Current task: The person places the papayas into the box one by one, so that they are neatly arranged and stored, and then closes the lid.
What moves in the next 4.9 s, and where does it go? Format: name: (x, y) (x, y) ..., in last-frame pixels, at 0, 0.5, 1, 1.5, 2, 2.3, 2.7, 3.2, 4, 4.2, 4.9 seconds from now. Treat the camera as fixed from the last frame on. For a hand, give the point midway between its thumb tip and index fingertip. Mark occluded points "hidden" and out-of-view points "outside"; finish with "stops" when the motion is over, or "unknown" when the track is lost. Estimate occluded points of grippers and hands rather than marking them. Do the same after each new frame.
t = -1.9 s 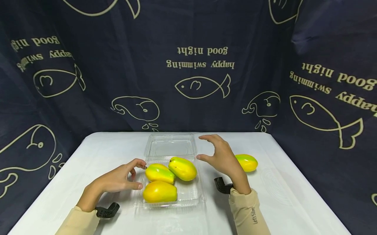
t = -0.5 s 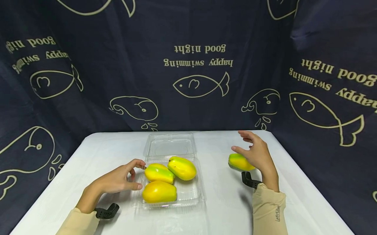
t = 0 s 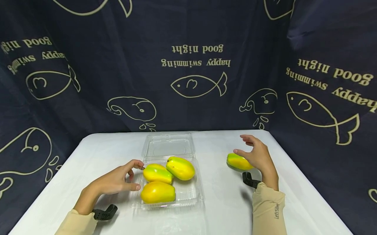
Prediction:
yellow-green papaya: (240, 161) (240, 161) (241, 161) (240, 160) (240, 161) (240, 160) (240, 157) (237, 154) (228, 146) (225, 144) (205, 145)
right hand: (239, 144) (239, 150) (236, 153) (238, 156) (238, 158) (238, 157) (239, 153) (237, 149) (228, 142) (225, 140) (204, 144)

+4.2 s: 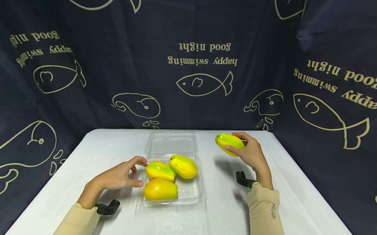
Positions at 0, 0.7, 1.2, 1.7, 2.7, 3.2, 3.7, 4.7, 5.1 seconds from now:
yellow-green papaya: (230, 144) (210, 145) (198, 149) (190, 155) (184, 166) (183, 175) (182, 180) (183, 185) (183, 186)
right hand: (229, 140) (208, 143) (196, 148) (187, 154) (182, 167) (181, 175) (180, 182) (183, 189) (183, 189)

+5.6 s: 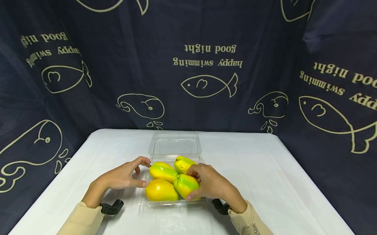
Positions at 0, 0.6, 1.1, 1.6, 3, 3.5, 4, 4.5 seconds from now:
right hand: (187, 189) (190, 177) (191, 162) (197, 153) stops

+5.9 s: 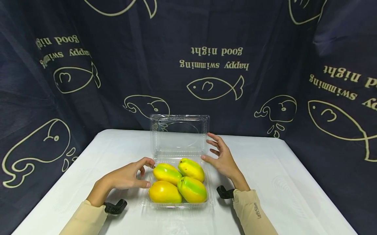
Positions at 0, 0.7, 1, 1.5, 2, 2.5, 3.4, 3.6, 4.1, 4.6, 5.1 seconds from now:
clear plastic hinged box lid: (180, 134) (179, 137) (177, 138) (176, 141) (176, 141) (175, 144) (178, 146) (178, 147) (178, 153) (177, 163) (177, 170)
left hand: (153, 175) (152, 176) (152, 175) (149, 173) (144, 168) (143, 157) (146, 159) (146, 160) (144, 166) (144, 175) (143, 184)
right hand: (205, 145) (211, 139) (211, 139) (211, 139) (212, 140) (210, 143) (212, 153) (212, 155) (214, 164) (214, 178) (213, 186)

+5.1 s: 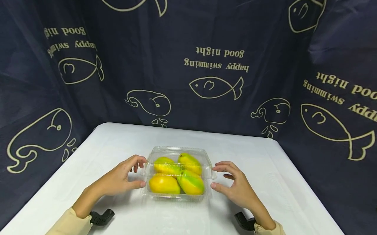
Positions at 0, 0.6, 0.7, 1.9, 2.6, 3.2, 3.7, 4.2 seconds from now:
clear plastic hinged box lid: (178, 163) (178, 168) (178, 168) (178, 171) stops
left hand: (146, 175) (144, 183) (144, 183) (145, 184) stops
right hand: (213, 178) (212, 183) (213, 184) (209, 189) stops

